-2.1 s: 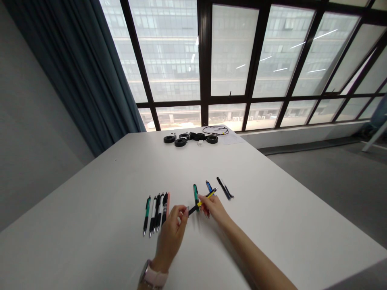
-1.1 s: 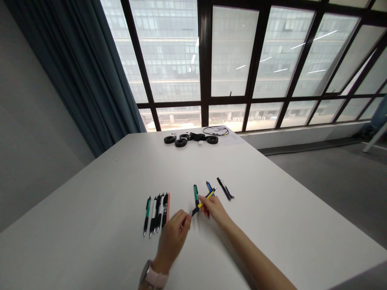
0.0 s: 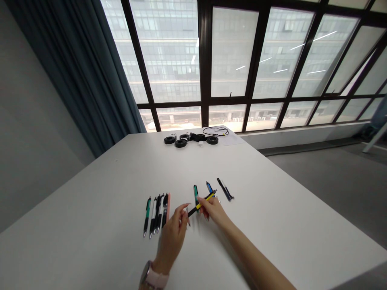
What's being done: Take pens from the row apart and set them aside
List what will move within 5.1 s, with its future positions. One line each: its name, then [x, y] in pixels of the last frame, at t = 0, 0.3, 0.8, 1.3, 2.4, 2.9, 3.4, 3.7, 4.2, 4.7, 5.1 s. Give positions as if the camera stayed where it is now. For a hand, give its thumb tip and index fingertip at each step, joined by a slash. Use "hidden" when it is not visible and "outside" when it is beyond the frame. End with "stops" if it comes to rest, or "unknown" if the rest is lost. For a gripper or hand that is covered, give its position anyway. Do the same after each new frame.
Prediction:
left hand: [186, 214]/[188, 205] [185, 214]/[188, 206] [188, 215]/[188, 204] [193, 217]/[192, 214] [189, 216]/[190, 225] [193, 218]/[190, 217] [191, 217]/[191, 222] [188, 216]/[189, 224] [186, 215]/[186, 224] [186, 215]/[188, 221] [192, 218]/[189, 215]

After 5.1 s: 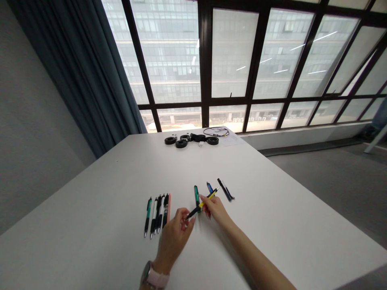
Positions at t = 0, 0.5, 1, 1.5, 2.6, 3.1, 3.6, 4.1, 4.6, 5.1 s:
left hand: [193, 218]/[189, 216] [193, 218]/[190, 218] [193, 219]/[190, 218] [193, 219]/[190, 219] [194, 219]/[191, 223] [193, 219]/[190, 228] [192, 219]/[189, 229] [192, 218]/[193, 215] [193, 218]/[188, 227] [194, 219]/[189, 227]

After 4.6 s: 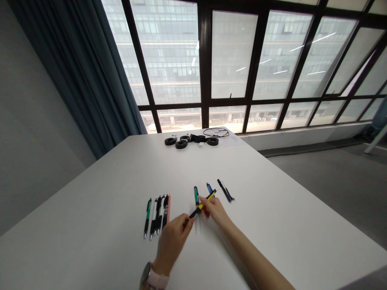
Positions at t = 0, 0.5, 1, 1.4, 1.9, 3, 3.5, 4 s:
left hand: [193, 219]/[188, 228] [193, 220]/[189, 228] [194, 220]/[190, 226] [194, 220]/[191, 224] [194, 220]/[192, 224] [196, 221]/[193, 226] [198, 226]/[196, 208] [194, 222]/[195, 209]
right hand: [198, 195]/[201, 213] [199, 195]/[200, 211] [200, 194]/[201, 211] [200, 193]/[201, 210] [200, 194]/[203, 213] [199, 195]/[203, 215] [197, 201]/[199, 214] [195, 203]/[197, 219]

